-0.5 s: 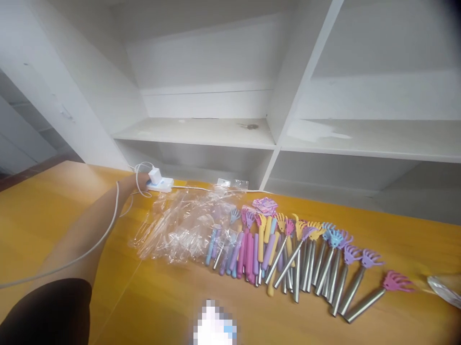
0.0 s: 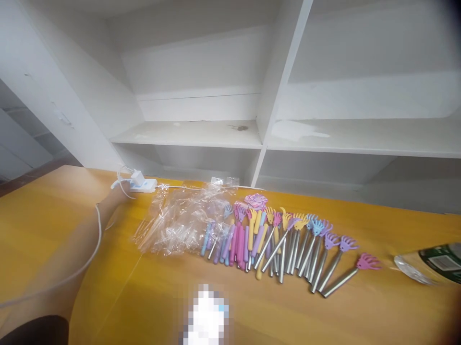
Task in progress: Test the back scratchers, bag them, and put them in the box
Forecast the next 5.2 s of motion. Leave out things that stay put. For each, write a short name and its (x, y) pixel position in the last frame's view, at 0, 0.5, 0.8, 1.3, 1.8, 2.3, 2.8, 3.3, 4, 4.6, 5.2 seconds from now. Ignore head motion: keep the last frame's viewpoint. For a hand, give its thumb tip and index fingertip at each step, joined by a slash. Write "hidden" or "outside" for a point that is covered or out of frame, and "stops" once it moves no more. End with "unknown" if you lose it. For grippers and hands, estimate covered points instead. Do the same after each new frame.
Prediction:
smartphone with lit screen: (205, 323) (205, 323) (205, 323) (210, 323) outside outside outside (203, 317) (182, 307) (185, 305) (217, 316)
left hand: (134, 192)/(135, 187) (146, 247)/(147, 235) (162, 312)/(164, 292) outside/(201, 310) outside outside outside/(227, 336) outside/(193, 306) outside/(169, 296) (195, 342)/(171, 294) outside/(201, 302)

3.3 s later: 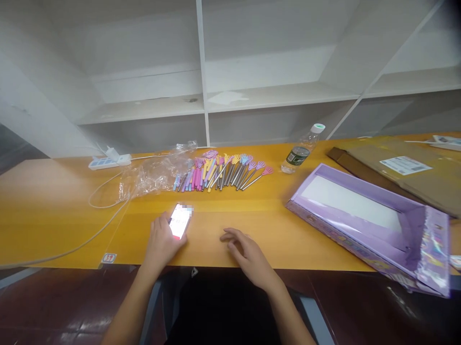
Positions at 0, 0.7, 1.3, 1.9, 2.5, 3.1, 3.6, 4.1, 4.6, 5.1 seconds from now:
smartphone with lit screen: (179, 223) (164, 223) (166, 221) (186, 219) (249, 213) (216, 229) (213, 226) (191, 225) (155, 229) (120, 233)
purple display box: (369, 222) (369, 222) (376, 212) (360, 202) stops
left hand: (180, 231)/(169, 214) (171, 230)/(154, 216) (172, 228)/(155, 215) (192, 227)/(173, 210) (225, 236)/(211, 209) (209, 220)/(213, 216) (203, 220)/(207, 215) (182, 217)/(184, 214) unknown
right hand: (230, 243)/(223, 232) (234, 239)/(227, 233) (305, 206)/(305, 195) (234, 228)/(230, 219) (258, 211)/(253, 210) (225, 222)/(224, 224) (222, 220)/(214, 219) (227, 220)/(218, 216) (224, 222)/(216, 218) (223, 224)/(216, 219)

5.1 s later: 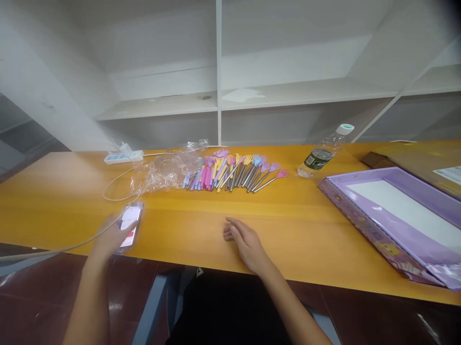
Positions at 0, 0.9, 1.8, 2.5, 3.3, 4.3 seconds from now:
smartphone with lit screen: (130, 225) (139, 219) stops
left hand: (139, 223)/(128, 221) (146, 221)/(138, 214) (210, 202)/(208, 206) (189, 185)/(193, 186) (184, 180)/(189, 175) (236, 243)/(232, 246)
right hand: (232, 226)/(225, 220) (231, 227)/(225, 222) (225, 223)/(224, 229) (234, 206)/(229, 210) (250, 191)/(244, 193) (234, 195)/(234, 201)

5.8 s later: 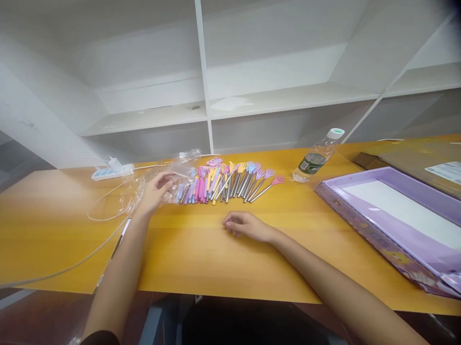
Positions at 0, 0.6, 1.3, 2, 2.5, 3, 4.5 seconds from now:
pink-clawed telescopic back scratcher: (267, 189) (267, 189) (267, 189) (267, 189) (263, 193) (261, 202) (252, 202)
left hand: (174, 182)/(175, 176) (166, 180)/(172, 171) (210, 213)/(214, 214) (209, 219)/(216, 213) (207, 217)/(215, 213) (208, 218)/(215, 215) (203, 195)/(204, 196)
right hand: (225, 224)/(225, 226) (225, 226)/(225, 228) (235, 219)/(234, 221) (234, 222)/(226, 220) (273, 190)/(265, 191) (268, 201)/(263, 200) (241, 197)/(251, 208)

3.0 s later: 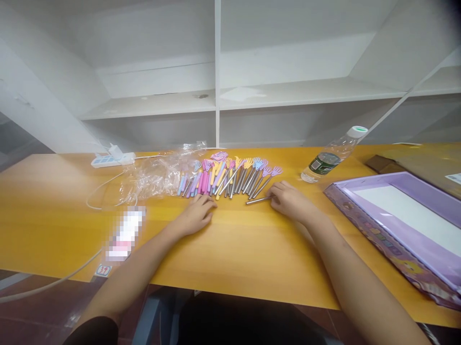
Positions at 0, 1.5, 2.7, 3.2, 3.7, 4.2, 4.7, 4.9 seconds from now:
left hand: (211, 212)/(218, 210) (207, 189)/(207, 190) (215, 204)/(215, 209) (214, 205)/(217, 206) (216, 207)/(219, 209) (218, 209)/(221, 213) stops
right hand: (274, 198)/(269, 197) (248, 192)/(257, 204) (259, 190)/(260, 206) (257, 192)/(260, 207) (257, 194)/(261, 210) (260, 193)/(267, 212) stops

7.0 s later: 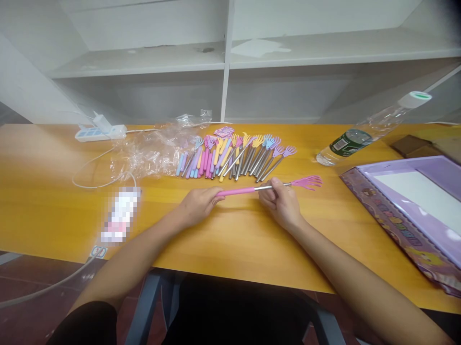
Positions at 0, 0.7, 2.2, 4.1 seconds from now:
pink-clawed telescopic back scratcher: (277, 186) (273, 189) (247, 192) (353, 171)
pink handle sleeve: (233, 192) (232, 194) (220, 219) (193, 183)
left hand: (223, 198)/(223, 196) (224, 199)/(222, 198) (232, 215)/(222, 220) (200, 183)/(198, 187)
right hand: (273, 177)/(274, 199) (270, 179)/(268, 201) (253, 183)/(252, 196) unknown

